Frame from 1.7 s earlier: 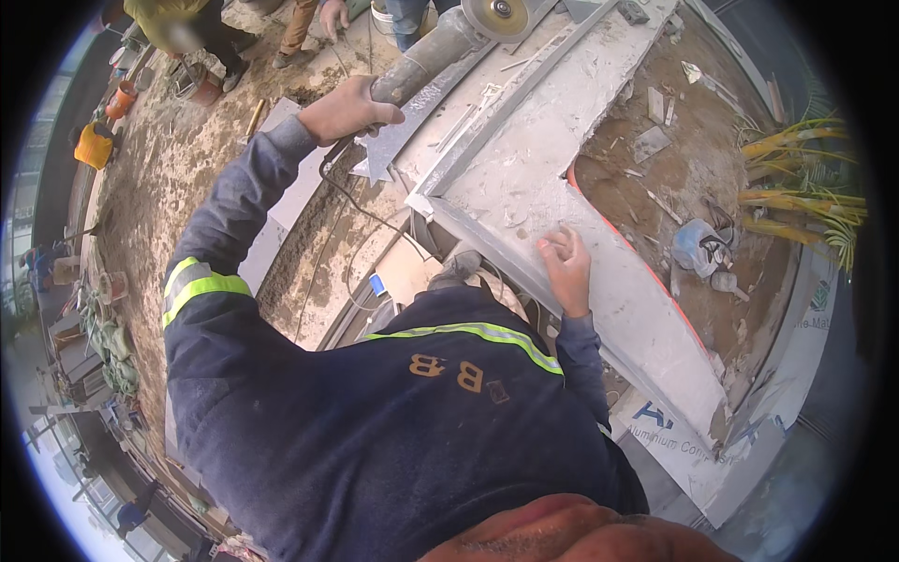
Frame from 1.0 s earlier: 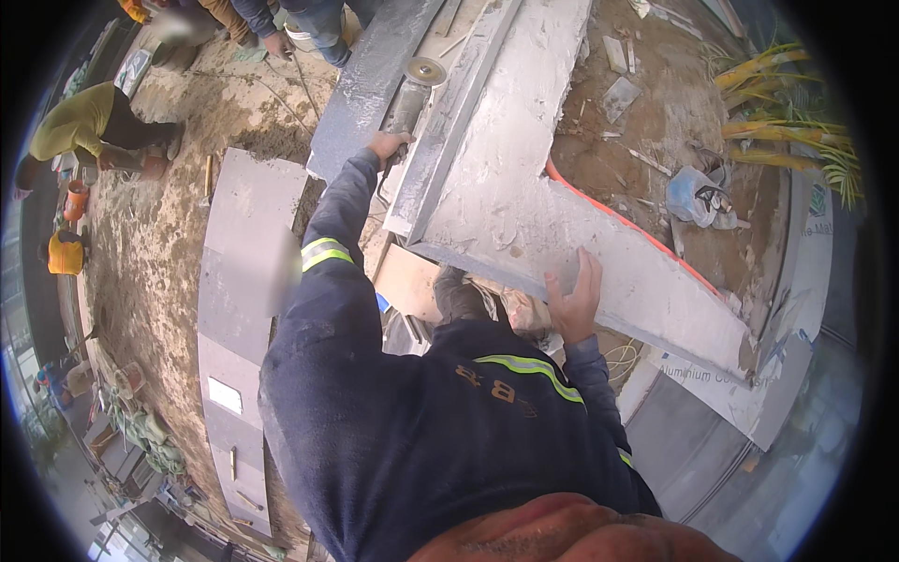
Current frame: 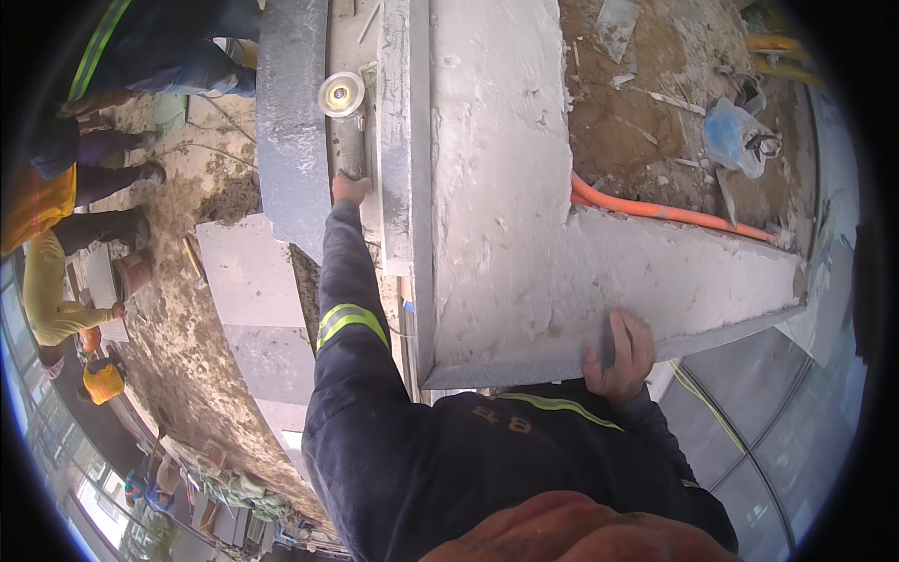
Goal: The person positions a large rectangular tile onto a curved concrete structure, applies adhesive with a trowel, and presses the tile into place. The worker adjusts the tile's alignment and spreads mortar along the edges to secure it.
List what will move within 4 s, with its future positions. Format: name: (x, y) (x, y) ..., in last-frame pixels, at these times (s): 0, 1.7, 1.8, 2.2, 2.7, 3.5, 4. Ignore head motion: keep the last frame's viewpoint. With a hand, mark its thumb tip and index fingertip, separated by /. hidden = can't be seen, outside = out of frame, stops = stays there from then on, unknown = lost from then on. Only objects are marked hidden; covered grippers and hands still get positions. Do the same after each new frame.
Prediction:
left hand: (368, 180)/(345, 172) (711, 304)/(731, 290) (713, 303)/(731, 285) (728, 321)/(741, 293) (723, 317)/(740, 286) (667, 381)/(655, 373) (731, 336)/(746, 293)
right hand: (592, 348)/(615, 313) (627, 487)/(631, 474) (638, 495)/(646, 479) (770, 329)/(773, 332) (780, 281)/(787, 278) (780, 279)/(784, 275) (784, 286)/(792, 279)

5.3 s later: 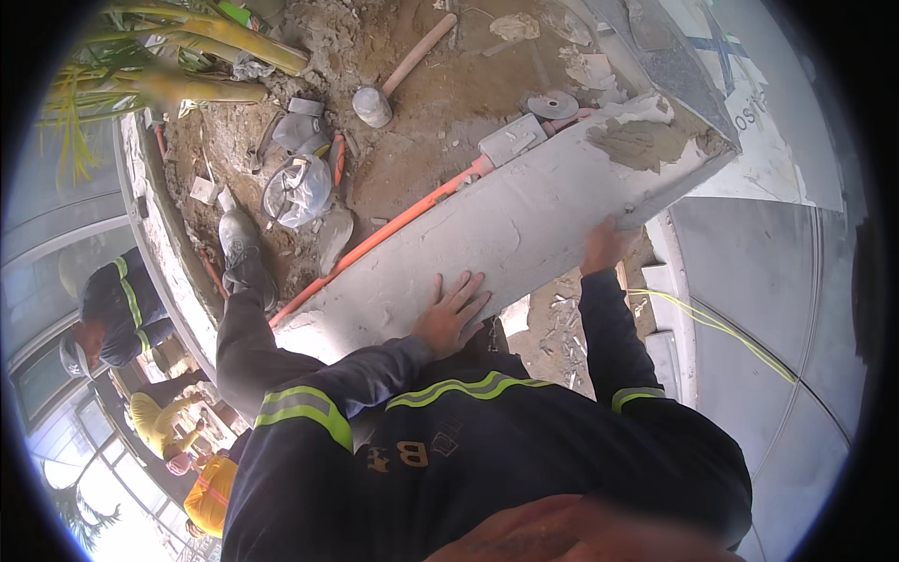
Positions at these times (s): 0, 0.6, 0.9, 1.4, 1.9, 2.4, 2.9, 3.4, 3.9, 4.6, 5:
left hand: (478, 326)/(486, 295) (471, 368)/(481, 335) (461, 351)/(472, 316) outside outside outside unknown
right hand: (603, 209)/(631, 218) (594, 239)/(638, 264) (592, 240)/(634, 269) (571, 234)/(610, 261) (562, 240)/(600, 269) (291, 328)/(342, 374) (128, 104)/(147, 176) (77, 98)/(78, 143) (92, 108)/(92, 156) outside/(141, 33) unknown

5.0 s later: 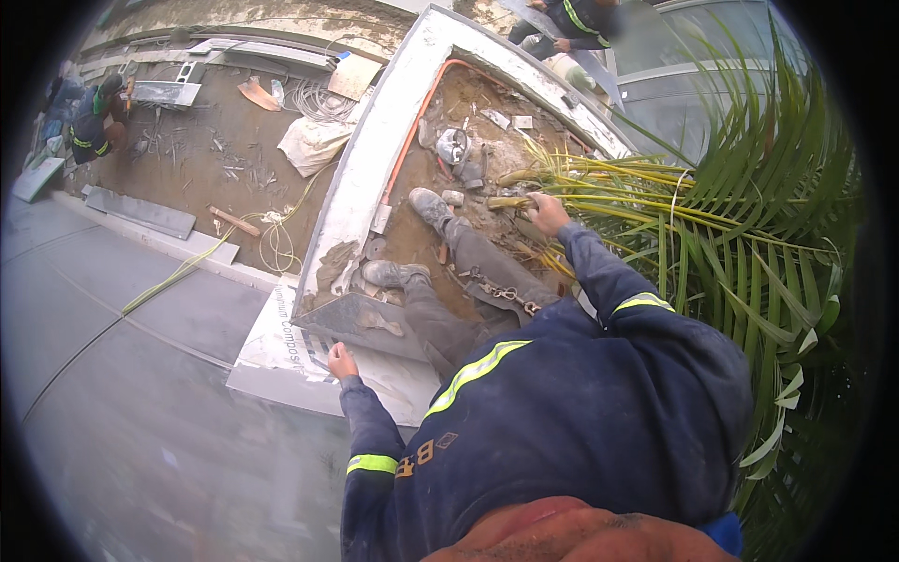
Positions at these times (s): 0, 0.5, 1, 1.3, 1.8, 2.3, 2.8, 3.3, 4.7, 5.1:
long gray stone tile with mitered end: (573, 53) (573, 53) (573, 53) (573, 53) (573, 53) (573, 53) (573, 53) (573, 53) (322, 109) (331, 127)
left hand: (338, 342)/(339, 343) (382, 334)/(382, 335) (494, 345)/(491, 344) (483, 355)/(481, 353) (483, 388)/(482, 384) (334, 213)/(328, 211) (329, 216)/(321, 214) (261, 223)/(259, 224) (258, 274)/(265, 272) (284, 288)/(292, 280)
right hand: (530, 212)/(526, 197) (518, 190)/(513, 182) (550, 245)/(541, 236) (547, 252)/(531, 247) (547, 288)/(546, 281) (321, 202)/(313, 190) (299, 196)/(290, 179) (351, 119)/(349, 118) (352, 67)/(325, 69) (355, 76)/(321, 81)

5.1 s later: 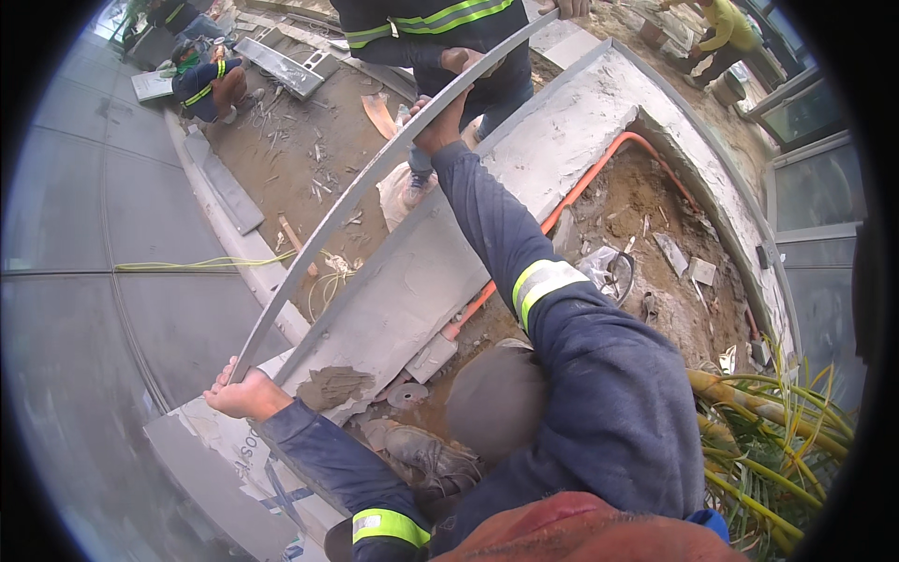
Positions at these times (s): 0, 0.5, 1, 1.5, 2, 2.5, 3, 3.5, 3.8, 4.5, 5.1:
long gray stone tile with mitered end: (391, 152) (374, 178) (361, 172) (368, 102) (388, 67) (382, 54) (296, 17) (503, 86) (428, 96) (382, 119) (387, 120)
left hand: (208, 390)/(221, 389) (201, 444)/(222, 446) (204, 430)/(224, 434) (152, 346)/(163, 352) (137, 312)/(146, 306) (143, 237)/(150, 228) (268, 204)/(282, 194) (508, 237)/(501, 224) (476, 250)/(481, 248) (344, 278)/(364, 289) (337, 308)/(358, 315)
right hand: (476, 89)/(421, 82) (444, 71)/(421, 70) (423, 82)/(395, 75) (561, 110)/(532, 118) (602, 63)/(613, 32) (684, 111)/(699, 85) (727, 96)/(727, 91) (605, 209)/(605, 201) (486, 253)/(490, 255) (446, 128)/(456, 138) (424, 100)/(417, 112)

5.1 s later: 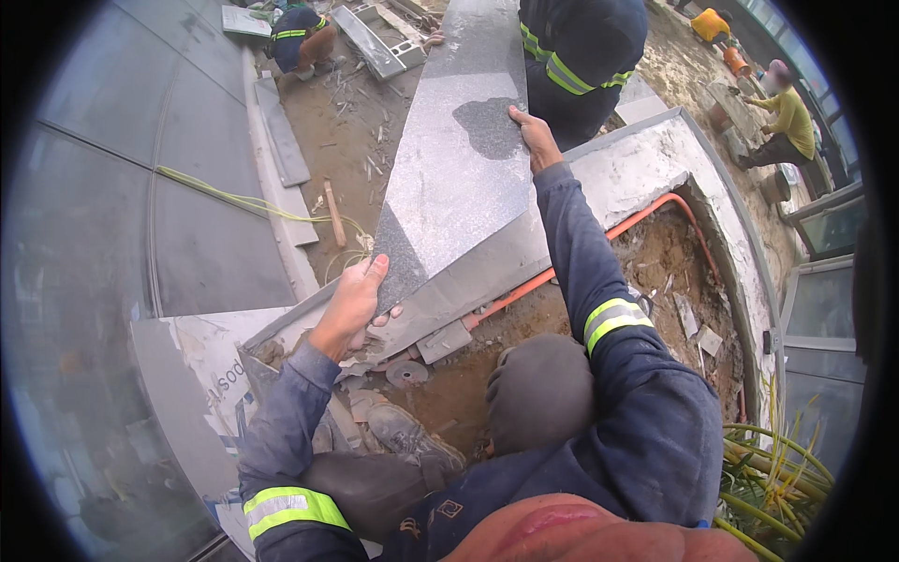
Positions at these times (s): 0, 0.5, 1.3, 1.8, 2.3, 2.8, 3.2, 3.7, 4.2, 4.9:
long gray stone tile with mitered end: (464, 119) (477, 130) (446, 140) (431, 140) (448, 154) (502, 230) (519, 261) (550, 253) stops
left hand: (385, 254)/(400, 270) (396, 271)/(408, 280) (338, 342)/(352, 355) (312, 377)/(327, 379) (340, 392)/(337, 381) (349, 405)/(345, 395) (358, 394)/(354, 379) (365, 391)/(356, 376) stops
right hand: (508, 109)/(499, 117) (514, 121)/(505, 128) (461, 182)/(460, 172) (454, 225)/(446, 207) (496, 259)/(489, 245) (536, 315)/(550, 327) (545, 326)/(547, 309) (563, 298)/(541, 311) (546, 300)/(526, 310) (567, 293)/(545, 306)

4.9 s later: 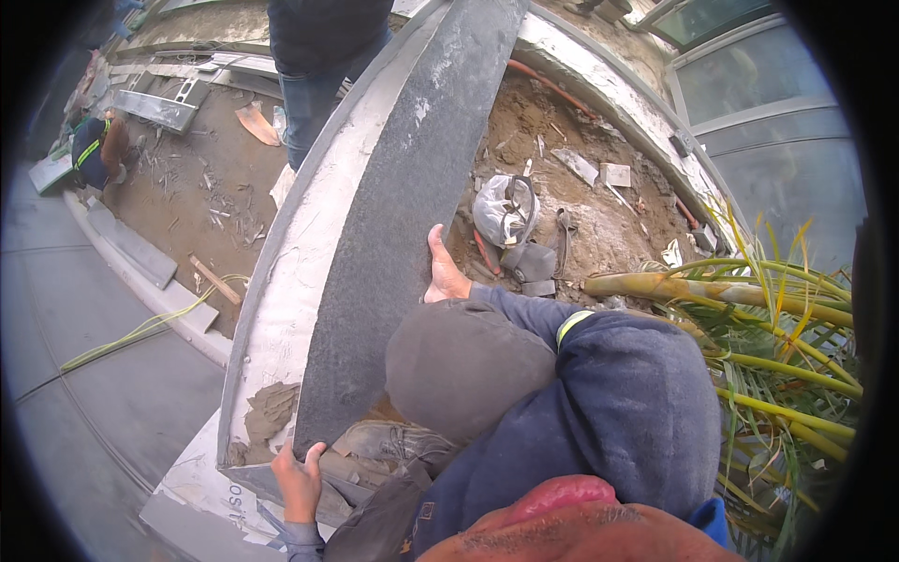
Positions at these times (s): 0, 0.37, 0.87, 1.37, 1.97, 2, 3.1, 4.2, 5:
long gray stone tile with mitered end: (398, 197) (440, 231) (450, 233) (442, 259) (456, 246) (458, 244) (441, 244) (469, 199) (446, 250)
left hand: (321, 446)/(306, 436) (329, 460)/(338, 465) (339, 443)/(358, 472) (353, 434)/(370, 461) (369, 434)/(385, 446) (369, 432)/(384, 445) (368, 419)/(379, 428) (382, 414)/(390, 419) (355, 418)/(348, 437)
right hand: (436, 225)/(428, 245) (449, 222)/(411, 243) (425, 255)/(415, 257) (466, 256)/(464, 247) (485, 298)/(484, 288) (484, 301)/(484, 291) (568, 249)/(586, 250) (545, 145)/(571, 142) (476, 144)/(473, 115)

